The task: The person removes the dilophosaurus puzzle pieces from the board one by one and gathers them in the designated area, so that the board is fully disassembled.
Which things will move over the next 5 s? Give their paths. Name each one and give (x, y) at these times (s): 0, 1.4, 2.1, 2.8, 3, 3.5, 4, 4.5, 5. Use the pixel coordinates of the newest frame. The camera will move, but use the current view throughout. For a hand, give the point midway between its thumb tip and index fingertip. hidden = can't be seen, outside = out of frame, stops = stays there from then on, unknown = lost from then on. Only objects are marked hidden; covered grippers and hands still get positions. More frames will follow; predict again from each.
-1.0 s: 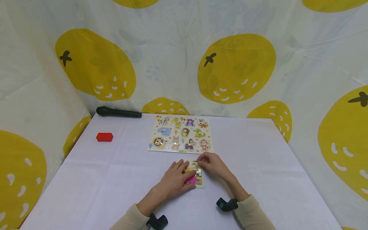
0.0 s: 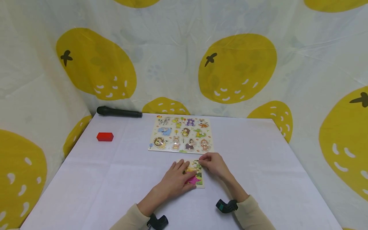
cream puzzle piece with dark green leaves: (197, 163) (220, 151) (237, 151) (244, 153) stops
left hand: (200, 180) (190, 179) unknown
right hand: (203, 163) (225, 149) (244, 149) (251, 151) (252, 152) (253, 152) (256, 147) (244, 143) (230, 144)

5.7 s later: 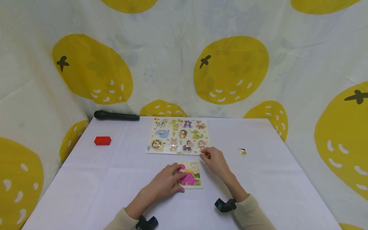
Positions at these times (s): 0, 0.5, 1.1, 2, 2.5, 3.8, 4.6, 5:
cream puzzle piece with small pink tip: (188, 165) (188, 165) (188, 165) (188, 165) (188, 165) (211, 150) (229, 148) (233, 150)
right hand: (204, 155) (197, 166) (195, 168) (194, 165) (193, 165) (218, 148) (238, 147) (242, 148)

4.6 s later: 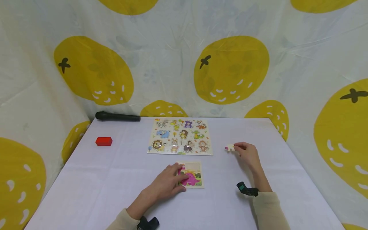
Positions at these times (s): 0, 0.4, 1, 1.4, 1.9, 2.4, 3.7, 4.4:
right hand: (239, 147) (243, 148) (242, 152) (242, 152) (237, 147) (223, 147) (189, 164) (186, 172)

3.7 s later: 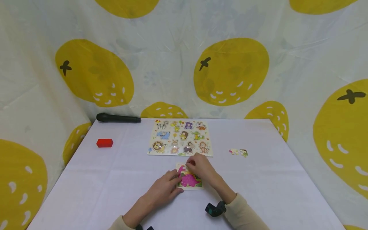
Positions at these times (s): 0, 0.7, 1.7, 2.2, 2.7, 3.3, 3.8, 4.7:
puzzle piece with pink dinosaur head: (182, 168) (182, 168) (182, 167) (183, 167) (183, 166) (194, 154) (211, 149) (226, 151)
right hand: (190, 166) (186, 173) (188, 169) (187, 168) (188, 165) (199, 154) (217, 146) (232, 149)

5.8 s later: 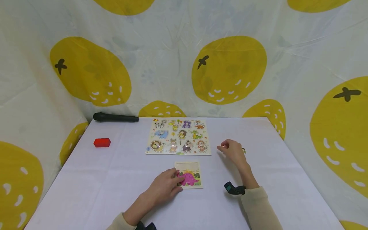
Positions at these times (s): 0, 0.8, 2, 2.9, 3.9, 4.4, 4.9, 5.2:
yellow and green puzzle piece: (196, 174) (196, 174) (195, 175) (194, 173) (201, 165) (220, 159) (236, 161) (242, 161)
left hand: (187, 185) (188, 185) (193, 188) stops
right hand: (224, 147) (202, 158) (200, 174) (200, 173) (208, 164) (227, 158) (245, 160) (251, 160)

